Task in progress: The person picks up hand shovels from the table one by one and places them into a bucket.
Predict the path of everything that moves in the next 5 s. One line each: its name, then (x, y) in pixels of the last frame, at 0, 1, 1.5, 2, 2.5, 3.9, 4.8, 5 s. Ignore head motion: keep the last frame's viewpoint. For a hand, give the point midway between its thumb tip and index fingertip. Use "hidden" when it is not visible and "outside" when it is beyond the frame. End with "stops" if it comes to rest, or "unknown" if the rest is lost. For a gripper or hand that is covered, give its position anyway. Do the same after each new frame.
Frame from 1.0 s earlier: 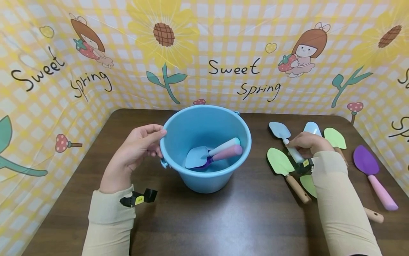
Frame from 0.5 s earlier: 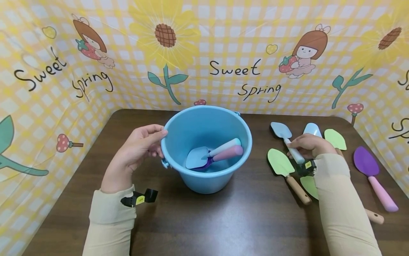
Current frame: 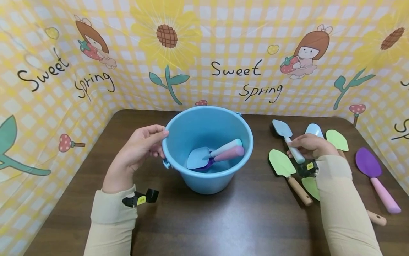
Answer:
light blue hand shovel: (288, 139) (289, 127) (286, 121) (279, 115) (271, 110) (244, 114) (232, 121) (229, 122)
right hand: (279, 144) (279, 133) (277, 127) (272, 122) (266, 118) (246, 119) (234, 122) (230, 123)

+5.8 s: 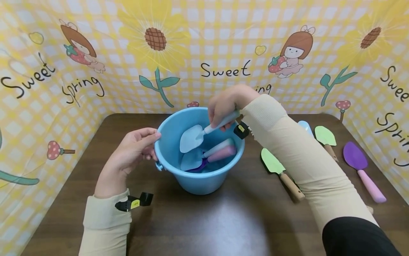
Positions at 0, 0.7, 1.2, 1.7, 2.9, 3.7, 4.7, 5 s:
light blue hand shovel: (207, 130) (203, 139) (204, 141) (204, 150) stops
right hand: (208, 128) (201, 136) (201, 138) (200, 132) (255, 116) (277, 159) (279, 177) (279, 174)

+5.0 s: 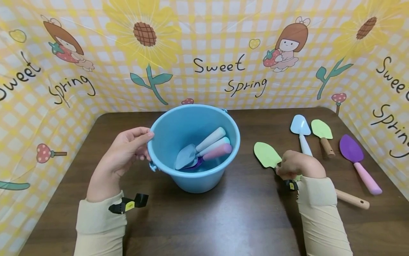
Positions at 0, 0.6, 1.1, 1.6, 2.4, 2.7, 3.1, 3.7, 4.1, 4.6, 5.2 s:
green hand shovel with wooden handle: (277, 167) (274, 163) (275, 160) (273, 155) (273, 144) (272, 144) (272, 140) (270, 135) (264, 135) (257, 136) (246, 117)
right hand: (275, 171) (271, 168) (269, 166) (265, 160) (266, 147) (265, 147) (265, 147) (264, 141) (260, 142) (254, 140) (245, 123)

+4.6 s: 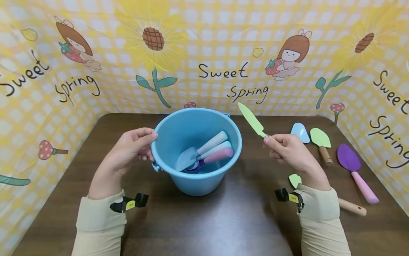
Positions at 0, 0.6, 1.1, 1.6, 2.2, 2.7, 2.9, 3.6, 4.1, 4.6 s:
green hand shovel with wooden handle: (265, 136) (255, 117) (246, 104) (234, 95) (212, 106) (205, 125) (201, 125) (195, 137) (195, 143) (197, 144)
right hand: (256, 144) (248, 127) (239, 113) (231, 103) (217, 112) (209, 125) (204, 126) (198, 134) (197, 139) (197, 141)

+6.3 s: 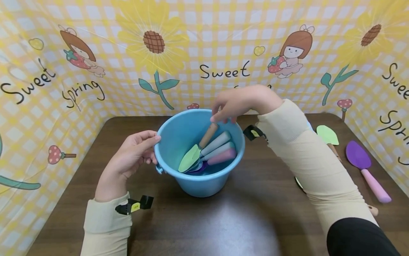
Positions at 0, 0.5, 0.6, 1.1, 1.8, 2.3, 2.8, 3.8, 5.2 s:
light blue hand shovel with tapered blade: (309, 126) (309, 126) (309, 126) (309, 126) (309, 126) (309, 126) (311, 139) (311, 138) (300, 136)
right hand: (207, 121) (240, 107) (253, 106) (290, 117) (300, 130) unknown

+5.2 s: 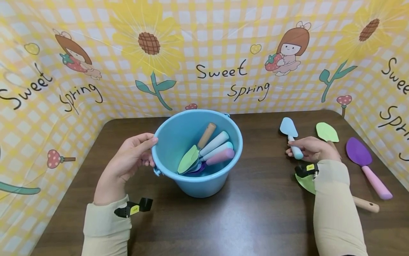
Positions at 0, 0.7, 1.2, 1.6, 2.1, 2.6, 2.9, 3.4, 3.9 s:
light blue hand shovel with tapered blade: (291, 139) (287, 132) (278, 125) (269, 123) (261, 117) (254, 113) (249, 110) (234, 112) (218, 112)
right hand: (279, 145) (276, 139) (268, 133) (261, 132) (255, 129) (249, 126) (246, 124) (238, 123) (228, 121)

